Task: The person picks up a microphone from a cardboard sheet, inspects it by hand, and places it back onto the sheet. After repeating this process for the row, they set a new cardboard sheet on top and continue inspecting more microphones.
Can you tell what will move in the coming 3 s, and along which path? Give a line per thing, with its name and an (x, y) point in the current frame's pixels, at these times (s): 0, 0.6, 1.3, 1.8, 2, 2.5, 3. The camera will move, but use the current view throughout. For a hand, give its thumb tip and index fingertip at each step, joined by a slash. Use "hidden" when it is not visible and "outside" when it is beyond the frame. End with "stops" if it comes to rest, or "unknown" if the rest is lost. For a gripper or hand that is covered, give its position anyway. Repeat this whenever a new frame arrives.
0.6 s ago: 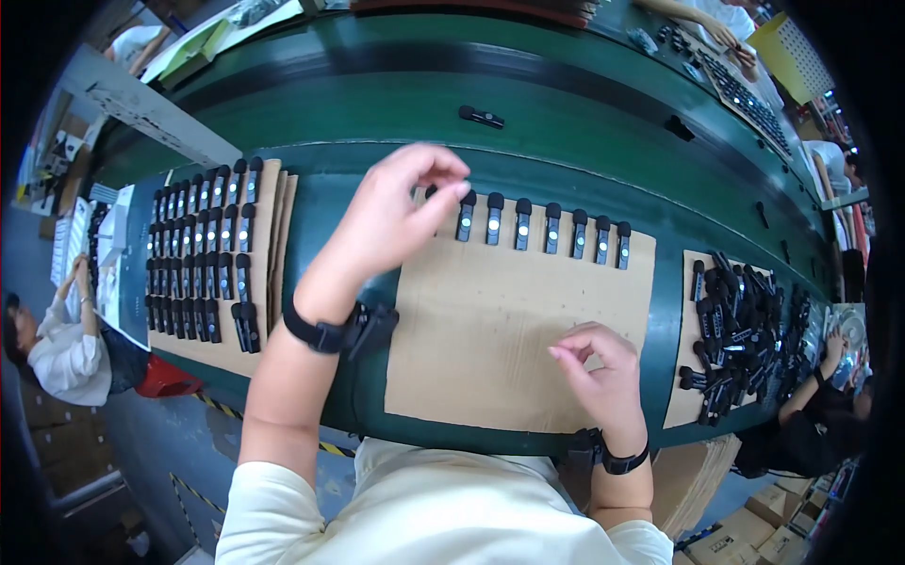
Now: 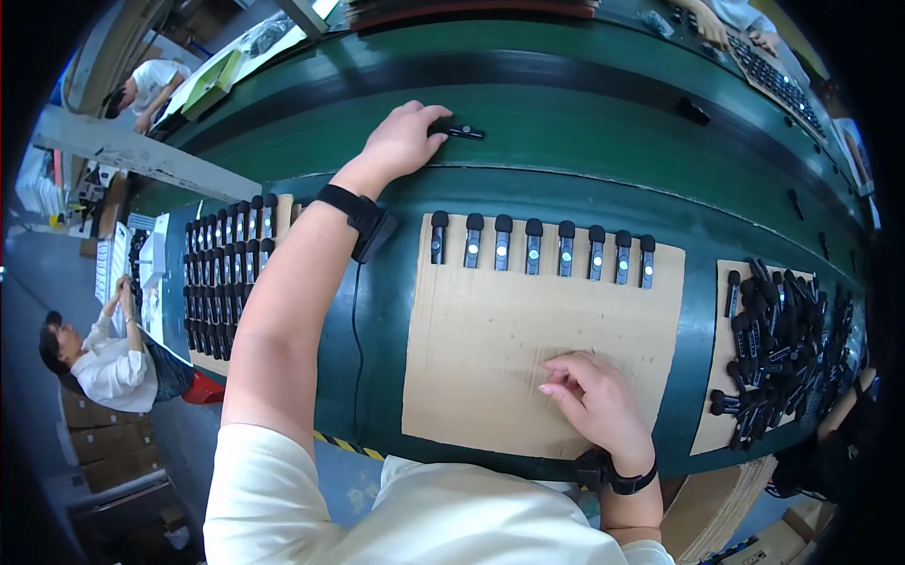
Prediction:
small black wireless microphone: (461, 131) (492, 353) (491, 438) (505, 434) (507, 427) (548, 381) (673, 262)
left hand: (438, 132)/(437, 120) (461, 348)/(462, 325) (489, 439)/(493, 417) (493, 440)/(488, 412) (490, 441)/(481, 407) (489, 406)/(491, 377) (454, 379)/(453, 357)
right hand: (548, 389)/(552, 370) (546, 406)/(548, 377) (525, 438)/(526, 418) (521, 436)/(529, 414) (522, 432)/(534, 411) (556, 396)/(558, 375) (668, 277)/(684, 274)

